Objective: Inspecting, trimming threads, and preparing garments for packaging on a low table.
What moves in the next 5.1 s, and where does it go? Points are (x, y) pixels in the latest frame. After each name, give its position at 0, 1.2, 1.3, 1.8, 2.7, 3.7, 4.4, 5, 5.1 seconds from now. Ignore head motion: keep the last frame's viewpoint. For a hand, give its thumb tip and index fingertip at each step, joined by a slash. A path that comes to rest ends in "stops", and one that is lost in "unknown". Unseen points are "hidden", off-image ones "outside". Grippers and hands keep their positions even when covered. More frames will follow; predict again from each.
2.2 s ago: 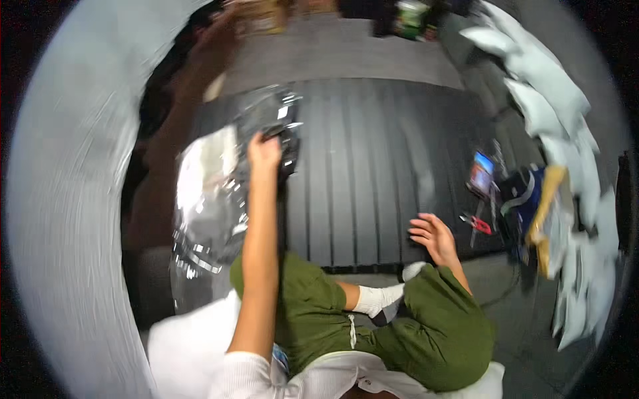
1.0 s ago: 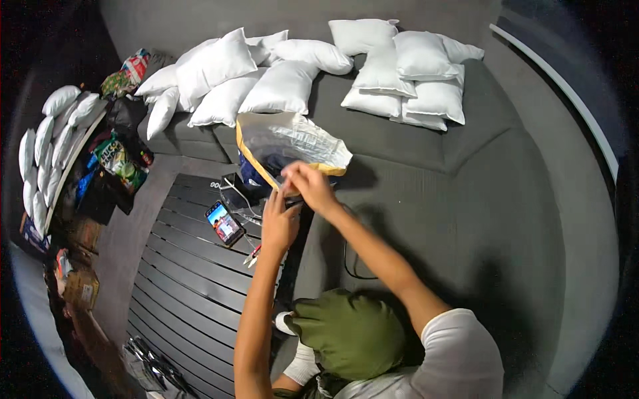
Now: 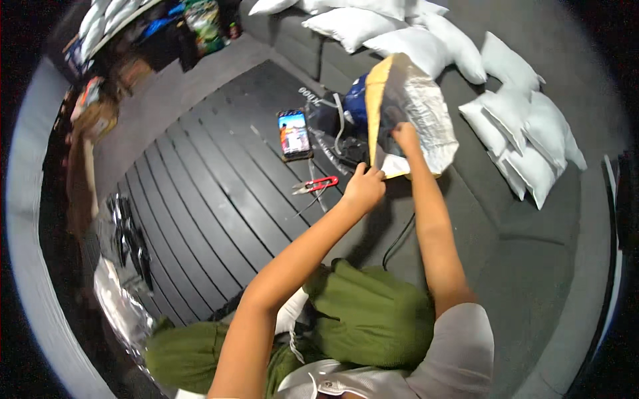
light blue fabric sleeve with black trim: hidden (263, 273) (243, 253) (223, 245) (193, 322) (206, 386) (243, 396) (199, 371) (197, 320)
light blue fabric sleeve with black trim: hidden hidden hidden (284, 241) hidden (257, 355) stops
blue and yellow bag with silver lining: (399, 115) (384, 129) stops
left hand: (375, 189)/(377, 185) (223, 281)/(231, 268) (187, 262)/(191, 267) (174, 263)/(175, 269) outside (171, 365)/(168, 359) (227, 364)/(235, 349) (165, 350)/(171, 337) (160, 338)/(165, 324)
right hand: (397, 130)/(395, 129) (334, 156)/(313, 159) (286, 179)/(287, 173) (275, 225)/(263, 202) (270, 230)/(260, 219) outside outside outside (274, 172)/(261, 145)

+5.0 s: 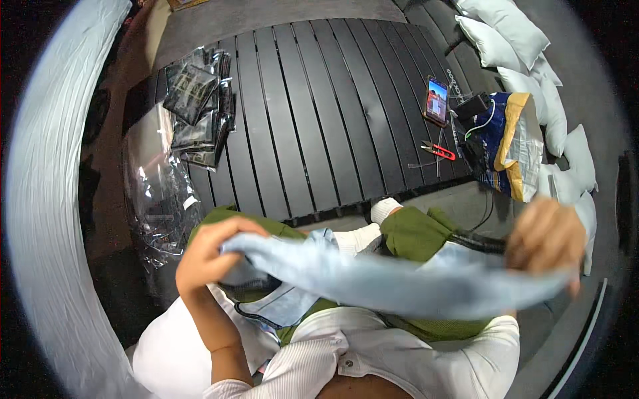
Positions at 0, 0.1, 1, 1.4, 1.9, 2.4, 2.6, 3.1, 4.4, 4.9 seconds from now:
light blue fabric sleeve with black trim: (399, 284) (371, 221) (316, 142) (302, 142) (303, 140) (301, 139) (303, 140) (301, 139) (300, 138) (306, 135)
left hand: (239, 252)/(256, 236) (224, 233)/(237, 216) (256, 180)/(251, 144) (194, 150)/(202, 152) (234, 175)/(220, 166) (275, 172)/(260, 178) (299, 188)/(282, 192) (305, 205)/(297, 210) (306, 205)/(286, 191) (256, 191)/(233, 201)
right hand: (570, 289)/(544, 284) (530, 143)/(518, 119) (388, 144)/(396, 128) (402, 135)/(405, 122) (351, 167)/(349, 161) (351, 196)/(333, 182) (351, 194)/(336, 178) (349, 191)/(334, 174) (347, 192)/(332, 174) (345, 187)/(338, 160)

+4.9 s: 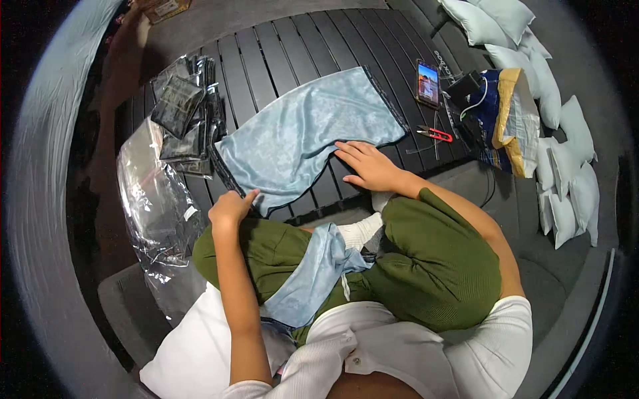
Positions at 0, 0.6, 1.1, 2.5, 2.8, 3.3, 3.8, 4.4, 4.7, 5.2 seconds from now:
light blue fabric sleeve with black trim: (305, 130) (306, 129) (305, 127) (328, 145) (330, 151) (329, 139) (327, 127) (323, 125) (313, 129) (319, 126)
left hand: (259, 191)/(237, 203) (252, 176)/(241, 183) (234, 148)/(234, 148) (242, 121)/(256, 135) (248, 127)/(254, 138) (277, 143)/(268, 133) (294, 144)/(296, 151) (295, 160)/(314, 163) (290, 154)/(317, 161) (301, 172)/(303, 157)

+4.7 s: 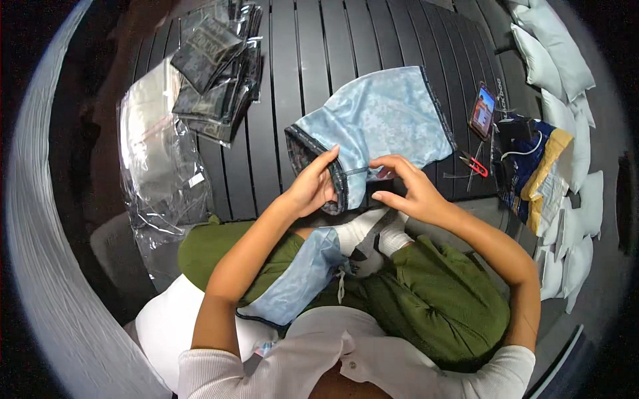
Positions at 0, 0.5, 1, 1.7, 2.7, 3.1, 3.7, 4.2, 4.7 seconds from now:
red thread snips: (474, 165) (469, 161) (476, 163) (480, 141) (359, 163) (360, 160) (358, 159) (359, 159) (398, 137)
left hand: (333, 147)/(359, 162) (345, 175)/(347, 154) (333, 144)/(343, 148) (335, 146)/(341, 150) (337, 161)/(334, 139) (336, 161)/(330, 137) (333, 160)/(328, 135) (333, 159)/(327, 137) (327, 153)/(327, 136)
right hand: (380, 198)/(375, 164) (467, 164)/(470, 159) (476, 170)/(484, 162) (475, 144)/(481, 148) (352, 177)/(369, 176) (353, 174)/(371, 174) (351, 174)/(371, 173) (352, 171)/(371, 168) (387, 149)/(396, 164)

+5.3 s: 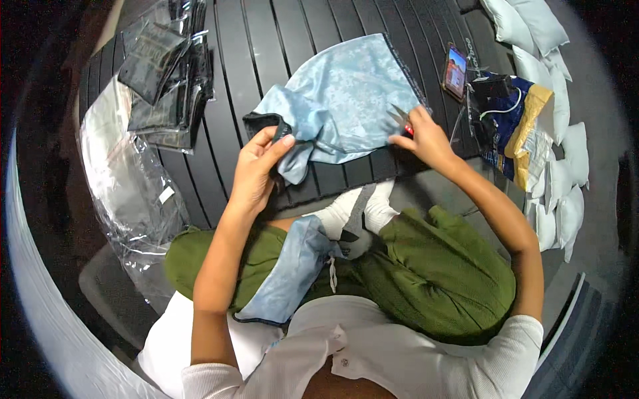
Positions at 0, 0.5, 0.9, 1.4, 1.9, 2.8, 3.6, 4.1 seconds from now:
light blue fabric sleeve with black trim: (334, 105) (333, 107) (325, 108) (321, 105) (322, 105) (315, 109) (312, 118) (309, 124)
red thread snips: (404, 123) (431, 115) (430, 127) (425, 129) (428, 126) (450, 112) (453, 107) (436, 116)
left hand: (290, 138)/(290, 133) (251, 117)/(266, 119) (225, 112)/(239, 111) (208, 108)/(225, 105) (199, 106)/(215, 105) (174, 108)/(190, 105) (172, 112)/(185, 114) (191, 122)/(186, 129)
right hand: (395, 135)/(412, 122) (420, 121)/(434, 122) (418, 135)/(431, 132) (419, 136)/(427, 130) (425, 129)/(434, 128) (430, 117)/(447, 124) (433, 106)/(448, 113) (417, 124)/(435, 124)

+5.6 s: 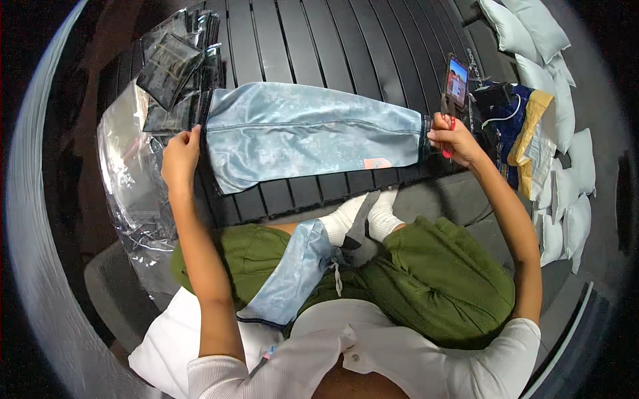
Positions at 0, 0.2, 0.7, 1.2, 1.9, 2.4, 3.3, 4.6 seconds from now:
light blue fabric sleeve with black trim: (312, 133) (308, 133) (273, 145) (254, 155) (251, 153) (264, 149) (269, 148) (272, 150)
red thread snips: (447, 125) (441, 121) (366, 161) (362, 152) (369, 105) (345, 115) (355, 186) (366, 180)
left hand: (197, 126)/(190, 143) (187, 119)/(185, 128) (353, 199)/(358, 162) (313, 183)/(299, 190) (291, 178)/(285, 150) (326, 165)/(339, 175) (318, 159)/(329, 168) (332, 178)/(335, 186)
right hand: (430, 136)/(447, 131) (418, 135)/(440, 128) (365, 195)/(379, 177) (366, 195)/(375, 164) (352, 143)/(375, 127) (334, 143)/(340, 130) (349, 195)/(339, 167) (352, 180)/(354, 175)

